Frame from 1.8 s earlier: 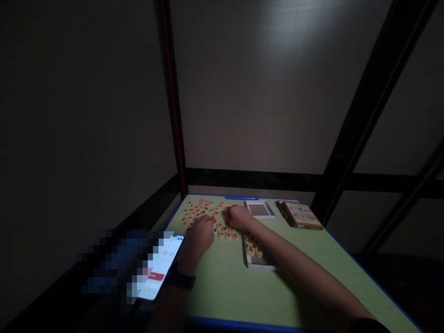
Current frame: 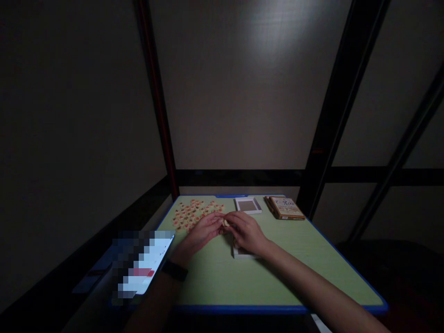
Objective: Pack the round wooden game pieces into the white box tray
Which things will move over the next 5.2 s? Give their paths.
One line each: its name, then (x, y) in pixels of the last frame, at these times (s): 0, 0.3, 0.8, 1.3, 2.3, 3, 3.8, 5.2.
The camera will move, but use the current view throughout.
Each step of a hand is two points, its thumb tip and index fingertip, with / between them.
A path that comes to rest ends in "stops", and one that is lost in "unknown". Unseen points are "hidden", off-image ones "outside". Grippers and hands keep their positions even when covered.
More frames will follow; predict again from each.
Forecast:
round wooden game piece: (226, 223) (227, 222) (241, 245) (240, 244) (237, 250) stops
left hand: (225, 221)/(226, 218) (225, 221)/(226, 218) (234, 230)/(226, 238) (234, 229)/(226, 239) (231, 246)/(238, 249) (230, 252)/(241, 253) (229, 250)/(231, 255) (197, 230)/(200, 227)
right hand: (227, 226)/(221, 221) (228, 226)/(221, 219) (246, 248)/(240, 250) (242, 249)/(238, 250) (242, 246)/(240, 244) (241, 252)/(242, 244) (240, 259)/(236, 248) (214, 213)/(212, 216)

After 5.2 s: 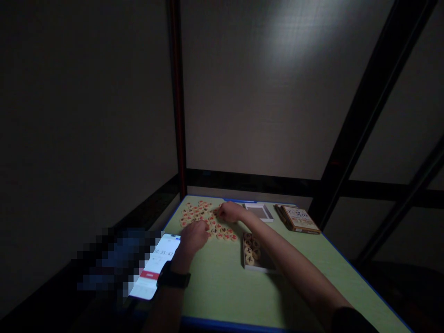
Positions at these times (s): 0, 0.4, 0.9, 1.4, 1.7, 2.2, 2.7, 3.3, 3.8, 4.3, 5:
round wooden game piece: hidden hidden (208, 205) (252, 242) (260, 257) (261, 263) hidden hidden hidden hidden hidden
round wooden game piece: hidden hidden hidden hidden hidden hidden hidden hidden (226, 215) (268, 257) hidden
left hand: (205, 233)/(207, 230) (209, 240)/(210, 234) (208, 238)/(208, 236) (220, 227)/(214, 231) (244, 241)/(235, 252) (251, 250)/(239, 262) (249, 250)/(238, 261) (244, 258)/(238, 264) stops
right hand: (223, 216)/(220, 219) (209, 212)/(206, 211) (214, 215)/(208, 205) (254, 248)/(251, 242) (264, 264)/(264, 262) (269, 265)/(267, 276) (266, 264)/(265, 275) (229, 231)/(221, 229) (232, 227)/(223, 224) (273, 260)/(258, 255) (253, 261)/(262, 264)

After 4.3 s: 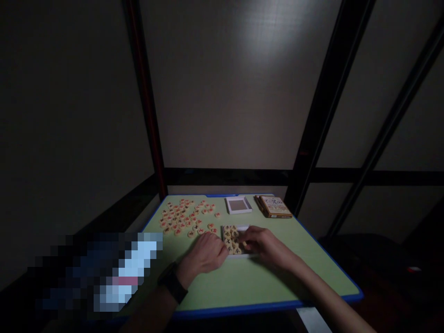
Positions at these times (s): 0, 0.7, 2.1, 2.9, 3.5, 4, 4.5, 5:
round wooden game piece: (245, 244) hidden (237, 250) stops
round wooden game piece: hidden hidden hidden hidden hidden (215, 203) (235, 212) (242, 222)
left hand: (224, 248)/(219, 258) (224, 248)/(219, 257) (224, 248)/(218, 254) (206, 231)/(204, 237) (207, 231)/(205, 236) (208, 211)/(214, 211) (234, 205)/(234, 207) (224, 203)/(224, 215)
right hand: (250, 246)/(237, 244) (232, 250)/(242, 252) (238, 219)/(233, 219) (209, 205)/(205, 202) (208, 207)/(207, 204) (215, 205)/(213, 202) (235, 215)/(234, 206) (246, 227)/(238, 221)

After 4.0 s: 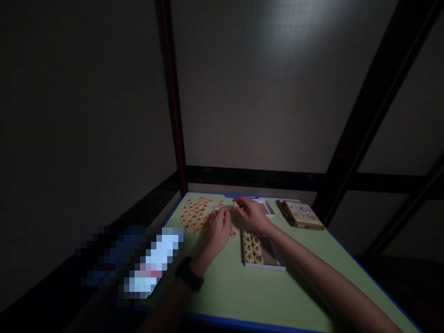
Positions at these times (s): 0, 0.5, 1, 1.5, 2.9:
round wooden game piece: (235, 204) (258, 217) (265, 228) (260, 235) (263, 231)
left hand: (229, 213)/(234, 212) (258, 210)/(257, 211) (247, 206)/(245, 218) (247, 206)/(245, 223) (245, 208)/(247, 220)
right hand: (236, 206)/(234, 203) (258, 220)/(257, 210) (268, 234)/(260, 226) (267, 241)/(260, 238) (265, 236)/(262, 232)

